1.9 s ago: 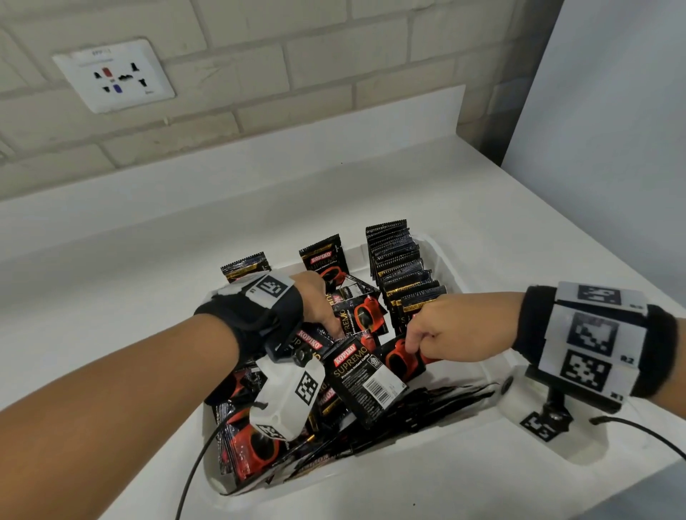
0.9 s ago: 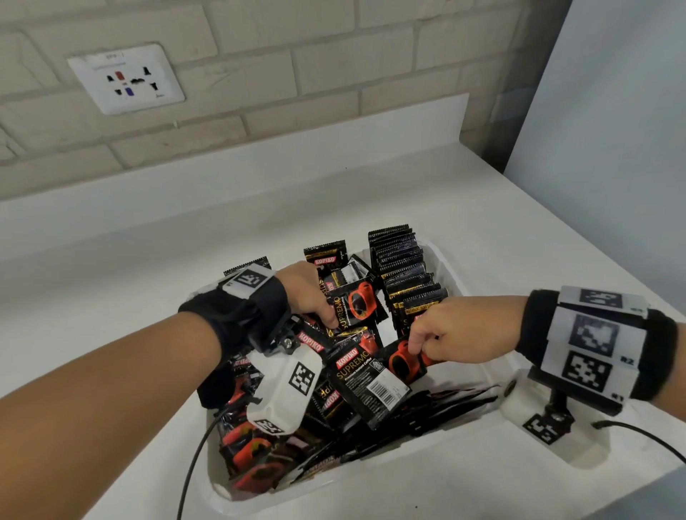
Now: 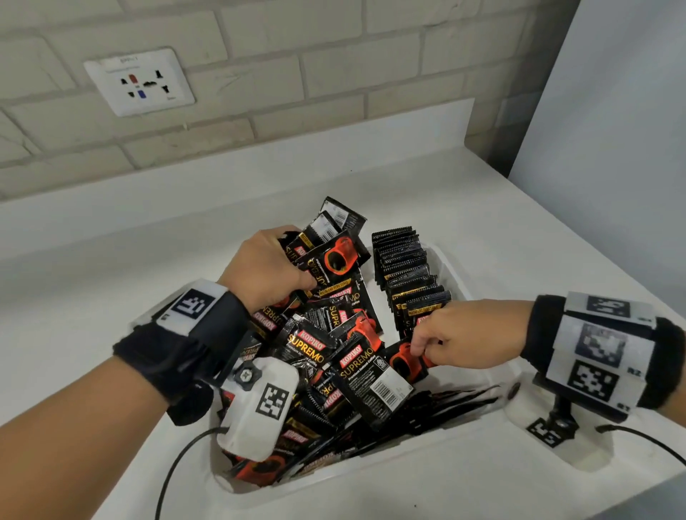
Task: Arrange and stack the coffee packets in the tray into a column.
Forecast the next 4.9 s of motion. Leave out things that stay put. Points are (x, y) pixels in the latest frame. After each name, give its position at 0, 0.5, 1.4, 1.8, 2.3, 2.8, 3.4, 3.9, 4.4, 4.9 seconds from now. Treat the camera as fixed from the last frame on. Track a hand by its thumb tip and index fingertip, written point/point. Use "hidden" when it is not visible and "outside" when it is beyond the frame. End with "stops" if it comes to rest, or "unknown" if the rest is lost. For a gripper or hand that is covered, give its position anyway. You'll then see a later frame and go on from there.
large bunch of black coffee packets: (327, 263) (293, 233) (244, 213) (311, 252) (324, 271) (310, 263) (370, 283) (366, 283) (359, 307) (373, 300)
left hand: (320, 280)/(320, 252) (295, 243)/(291, 213) (260, 213)/(244, 195) (332, 262)/(327, 245) (366, 267)/(368, 250) (347, 263)/(348, 243) (409, 307)/(411, 280) (407, 313)/(408, 294) (386, 298)/(396, 292) (409, 323)/(405, 287)
right hand: (422, 345)/(424, 355) (421, 342)/(399, 353) (354, 245)/(353, 195) (400, 207)/(371, 195) (367, 241)/(343, 244) (348, 326)/(342, 235) (389, 239)/(403, 162) (386, 239)/(399, 215) (341, 271)/(339, 253) (312, 193)/(290, 157)

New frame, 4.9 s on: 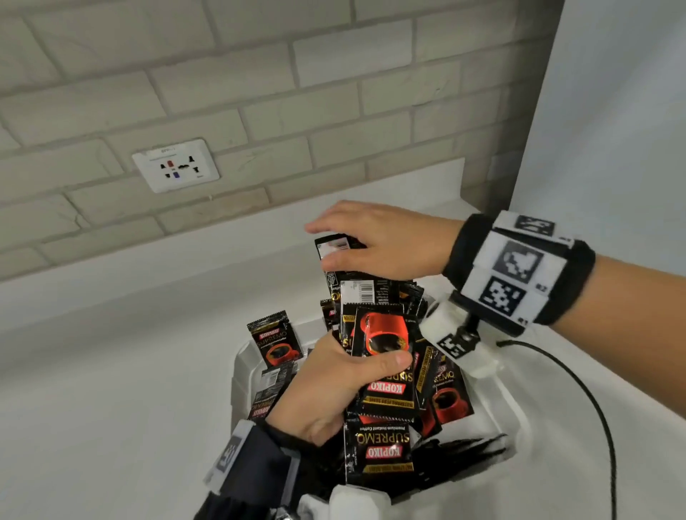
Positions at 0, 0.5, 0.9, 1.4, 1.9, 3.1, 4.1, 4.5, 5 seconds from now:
large bunch of black coffee packets: (375, 352) (363, 359) (362, 381) (353, 360) (333, 348) (319, 329) (354, 330) (375, 305) (326, 321)
left hand: (409, 373)/(404, 338) (394, 376)/(390, 341) (389, 377)/(386, 350) (351, 324)/(375, 320) (358, 324)/(357, 309) (337, 310)/(348, 304) (354, 296)/(344, 269) (339, 298)/(321, 278) (340, 316)/(351, 301)
right hand: (318, 259)/(300, 228) (330, 292)/(332, 288) (355, 222)/(360, 218) (332, 320)/(318, 293) (315, 271)/(316, 223) (346, 321)/(320, 310) (340, 354)/(353, 312) (364, 307)/(389, 256) (357, 289)/(354, 264)

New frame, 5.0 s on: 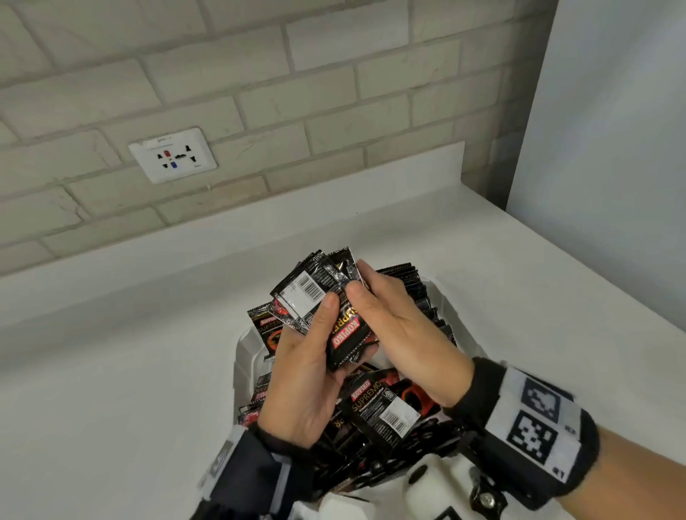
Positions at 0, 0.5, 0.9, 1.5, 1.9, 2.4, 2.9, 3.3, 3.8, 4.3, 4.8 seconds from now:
large bunch of black coffee packets: (322, 303) (282, 308) (160, 352) (222, 351) (221, 344) (229, 349) (228, 339) (224, 342) (211, 348) stops
single black coffee packet: hidden (338, 346) (338, 346) (333, 325) (330, 312) (327, 297) (340, 244) (377, 226) (344, 257) (338, 303) (343, 310)
left hand: (335, 298)/(347, 284) (299, 307)/(305, 287) (167, 349)/(181, 334) (239, 364)/(263, 338) (236, 379)/(268, 344) (240, 385)/(267, 347) (248, 358)/(269, 336) (244, 346)/(258, 353) (225, 350)/(247, 351) (234, 358)/(247, 353) (234, 363)/(245, 355)
right hand: (350, 270)/(349, 248) (355, 242)/(345, 220) (345, 312)/(332, 320) (320, 351)/(329, 348) (320, 329)/(320, 323) (339, 290)/(337, 282) (340, 236)/(328, 231) (380, 223)/(371, 202) (331, 242)/(325, 245) (332, 284)/(317, 282) (336, 297)/(336, 288)

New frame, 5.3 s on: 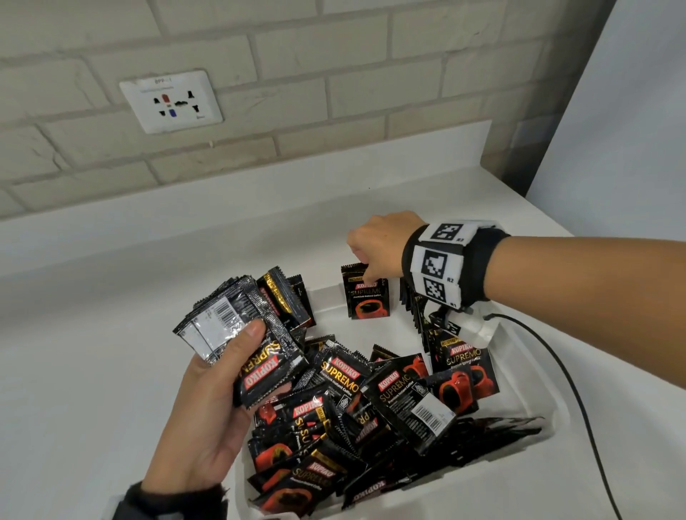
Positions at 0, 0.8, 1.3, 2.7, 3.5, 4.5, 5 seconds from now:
large bunch of black coffee packets: (244, 330) (339, 319) (324, 316) (385, 363) (421, 385) (431, 413) (300, 351)
single black coffee packet: (369, 297) hidden hidden (406, 288) (406, 288) (406, 288) hidden
thin stack of black coffee packets: hidden (390, 314) (386, 331) (444, 359) (428, 352) (446, 377) (403, 265)
left hand: (261, 339)/(277, 350) (354, 314)/(360, 292) (374, 337)/(354, 304) (390, 328)/(408, 311) (445, 365)/(441, 341) (476, 384)/(463, 347) (328, 348)/(321, 325)
right hand: (357, 273)/(364, 255) (392, 335)/(392, 318) (379, 354)/(369, 335) (489, 331)/(477, 339) (494, 312)/(482, 281) (445, 341)/(415, 315) (393, 240)/(397, 227)

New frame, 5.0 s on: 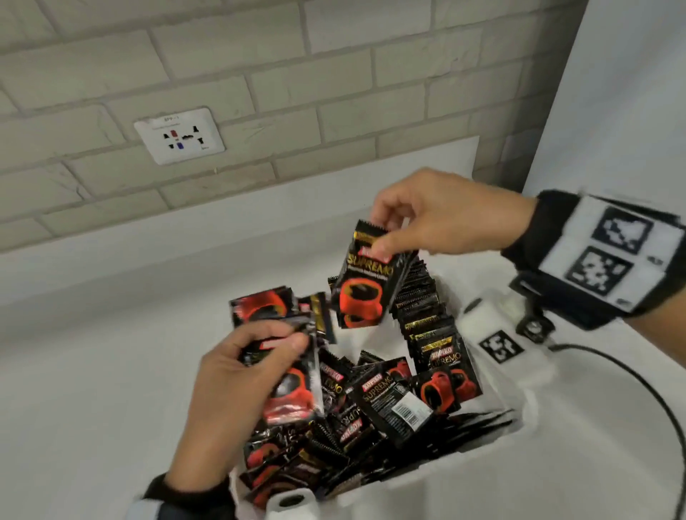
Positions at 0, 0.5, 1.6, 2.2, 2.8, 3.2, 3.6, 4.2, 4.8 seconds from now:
large bunch of black coffee packets: (279, 354) (234, 359) (283, 338) (300, 311) (292, 311) (300, 325) (307, 344) (316, 346) (310, 346)
thin stack of black coffee packets: (370, 274) (354, 307) (352, 316) (352, 316) (352, 316) (352, 316) hidden hidden hidden
thin stack of black coffee packets: hidden hidden hidden (379, 280) (342, 309) (392, 274) (362, 315) (360, 327) (351, 318)
left hand: (302, 350)/(299, 330) (248, 351)/(248, 338) (265, 325)/(293, 310) (293, 305)/(269, 262) (337, 324)/(275, 267) (293, 316)/(295, 288) (304, 299)/(344, 316) (345, 339)/(348, 320) (327, 324)/(329, 317)
right hand: (363, 253)/(366, 241) (338, 294)/(343, 292) (306, 274)/(324, 271) (366, 291)/(354, 276) (330, 318)/(329, 305) (378, 280)/(369, 263) (358, 332)/(346, 300) (335, 317)/(347, 297) (371, 324)/(368, 286)

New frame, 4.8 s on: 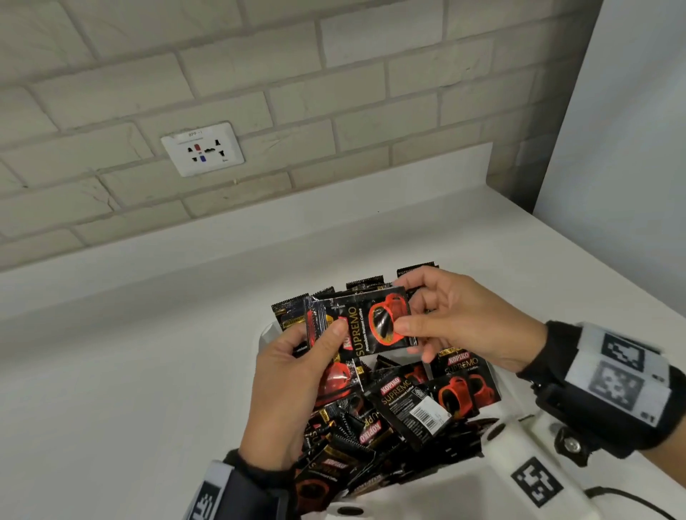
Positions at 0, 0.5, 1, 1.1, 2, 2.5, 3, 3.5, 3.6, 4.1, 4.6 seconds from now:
large bunch of black coffee packets: (330, 348) (324, 344) (332, 335) (335, 337) (329, 318) (322, 319) (282, 325) (264, 327) (265, 330) (274, 326) (311, 312)
thin stack of black coffee packets: (370, 322) (378, 325) (397, 323) (401, 313) (378, 310) (370, 314) (372, 292) (375, 318) (374, 321) (373, 316) hidden
left hand: (347, 327)/(348, 320) (330, 322)/(340, 324) (331, 320)/(349, 317) (347, 328)/(357, 329) (351, 306)/(366, 307) (356, 314)/(380, 321) (297, 317)/(308, 311) (274, 318)/(276, 303) (273, 318)/(274, 305) (286, 322)/(292, 309) (338, 322)/(264, 260)
right hand: (389, 328)/(385, 291) (381, 322)/(376, 297) (380, 337)/(374, 329) (384, 322)/(380, 320) (383, 289)/(378, 305) (367, 295)/(386, 264) (363, 273)/(347, 260) (369, 302)/(359, 298) (367, 298)/(357, 294) (371, 292)/(356, 278) (318, 343)/(337, 314)

